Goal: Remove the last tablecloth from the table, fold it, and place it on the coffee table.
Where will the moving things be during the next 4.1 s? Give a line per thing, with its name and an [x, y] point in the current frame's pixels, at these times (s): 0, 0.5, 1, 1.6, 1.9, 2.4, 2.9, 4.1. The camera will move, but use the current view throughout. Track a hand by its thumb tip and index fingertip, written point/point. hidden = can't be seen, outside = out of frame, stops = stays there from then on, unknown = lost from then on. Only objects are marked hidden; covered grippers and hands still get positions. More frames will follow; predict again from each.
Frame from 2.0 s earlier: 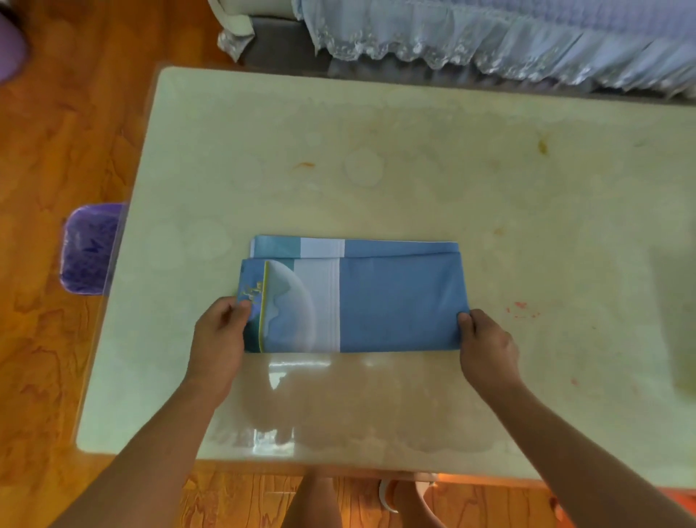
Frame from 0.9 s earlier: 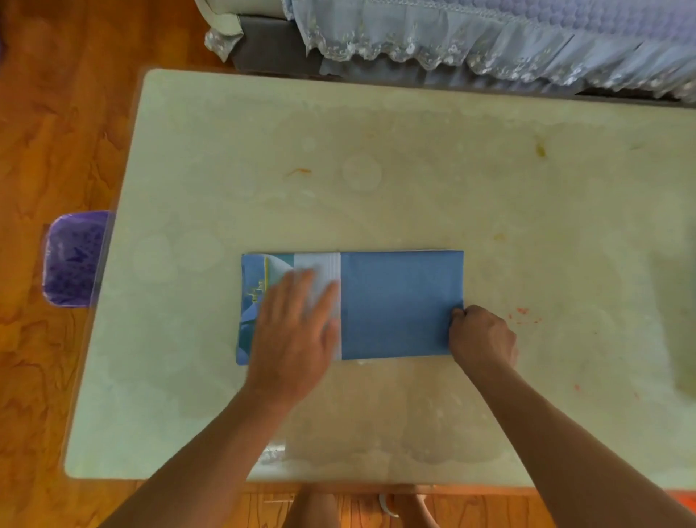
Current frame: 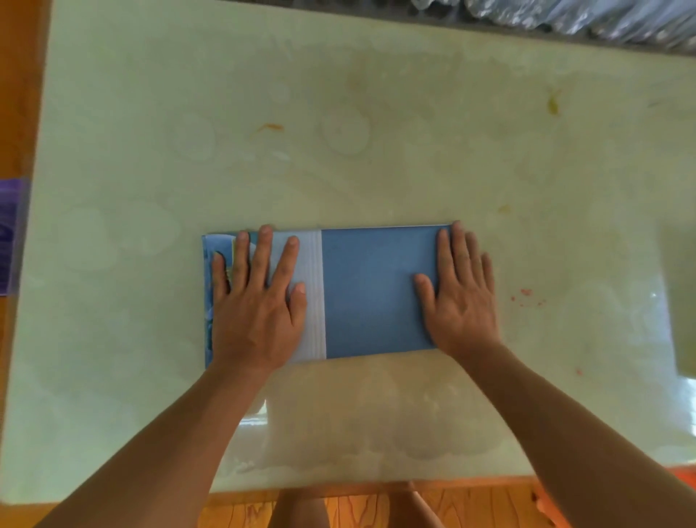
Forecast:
blue folded tablecloth: [339, 293] [334, 292] [340, 291] [342, 290] [342, 290] [341, 283] [383, 322] [403, 342]
left hand: [295, 280]/[284, 238] [302, 282]/[280, 236] [321, 282]/[308, 238] [282, 287]/[267, 244] [179, 352]/[186, 357] [211, 317]/[215, 327] [242, 388]/[268, 340] outside
right hand: [419, 274]/[444, 234] [346, 276]/[364, 231] [399, 266]/[424, 224] [397, 267]/[417, 224] [472, 314]/[469, 312] [455, 294]/[447, 304] [504, 361]/[493, 349] outside/[515, 485]

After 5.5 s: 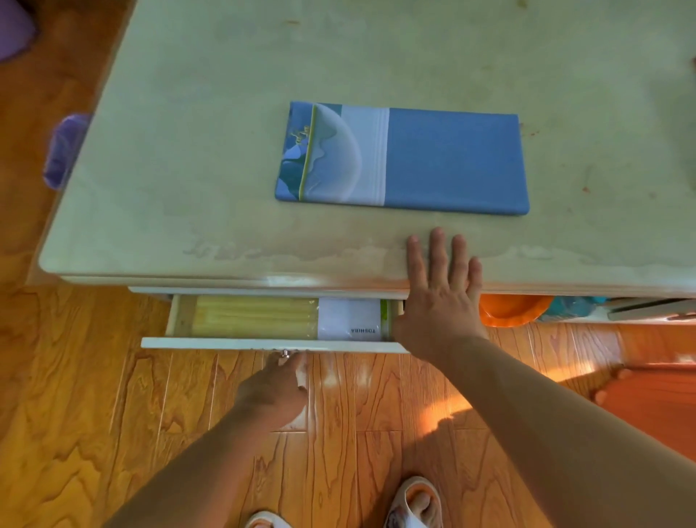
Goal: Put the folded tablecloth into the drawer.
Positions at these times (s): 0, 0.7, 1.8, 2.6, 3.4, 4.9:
white folded tablecloth: outside outside outside outside [597, 239] [594, 226]
wooden drawer with white front: [283, 323] [281, 371] [374, 332] stops
left hand: [300, 382]/[300, 347] [290, 444]/[288, 425] outside outside [667, 234]/[648, 264] outside
right hand: [406, 308]/[423, 234] [406, 313]/[417, 235] outside outside outside outside

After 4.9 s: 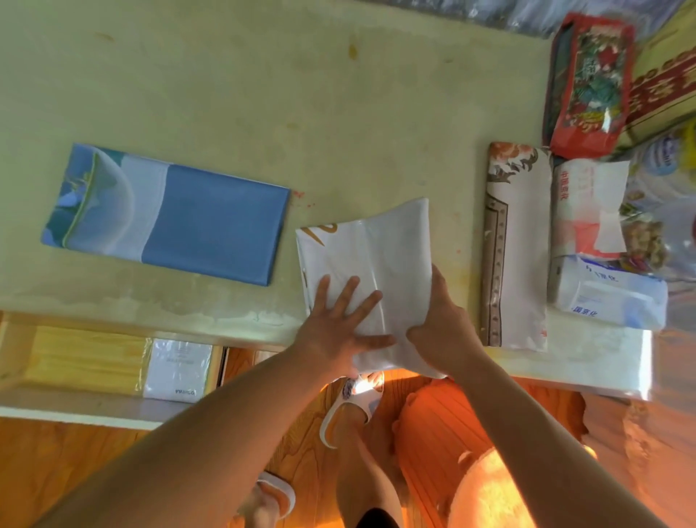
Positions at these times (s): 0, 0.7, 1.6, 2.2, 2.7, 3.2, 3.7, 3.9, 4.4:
white folded tablecloth: [370, 285] [342, 291] [343, 300] [338, 301] [333, 300] [331, 313] [381, 392] [413, 399] [349, 402]
left hand: [368, 373]/[397, 332] [299, 251]/[308, 250] [303, 221]/[300, 213] [308, 217]/[307, 208] [340, 330]/[322, 348] [335, 356]/[326, 362] [374, 389]/[352, 342] [411, 349]/[404, 332] [328, 347]/[318, 354]
right hand: [414, 329]/[426, 258] [333, 335]/[357, 278] [355, 272]/[360, 244] [355, 217]/[358, 228] [352, 209]/[358, 218] [338, 209]/[347, 233] [389, 308]/[386, 294] [406, 308]/[409, 294] [492, 290]/[516, 260]

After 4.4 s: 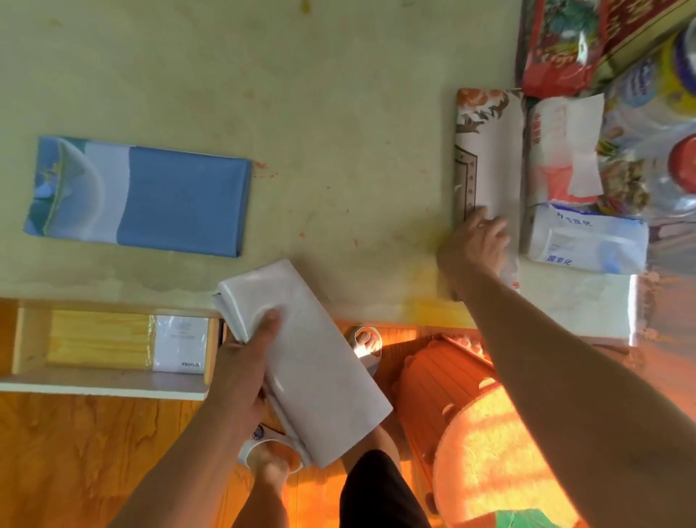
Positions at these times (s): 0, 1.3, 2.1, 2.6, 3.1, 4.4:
blue folded tablecloth: [139, 197] [139, 197] [139, 197] [139, 197] [139, 197] outside
white folded tablecloth: [304, 359] outside [1, 417] outside stops
floral folded tablecloth with brown border: [487, 191] outside [28, 328] [87, 337] [97, 329] outside
left hand: [281, 309]/[279, 318] [21, 346]/[38, 337] [73, 344]/[48, 319] [66, 361]/[60, 338] [84, 334]/[82, 307] [70, 322]/[75, 308]
right hand: [460, 246]/[485, 214] [63, 363]/[46, 350] [119, 343]/[78, 329] [81, 354]/[54, 332] [80, 352]/[77, 335] outside

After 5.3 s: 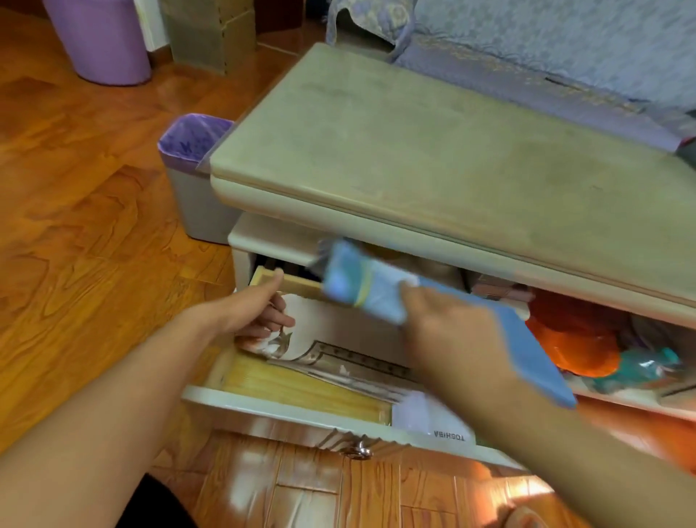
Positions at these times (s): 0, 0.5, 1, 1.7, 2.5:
blue folded tablecloth: [435, 310] [374, 367] [367, 367] [364, 357] [371, 337]
wooden drawer with white front: [348, 376] [348, 376] [348, 376] [348, 376] [362, 357]
left hand: [283, 270]/[287, 308] [297, 321]/[306, 309] [290, 298]/[297, 309] [345, 352]/[331, 302] [312, 437]/[293, 431]
right hand: [424, 328]/[411, 306] [418, 346]/[431, 326] [451, 371]/[452, 390] [387, 353]/[399, 320] [400, 426]/[387, 415]

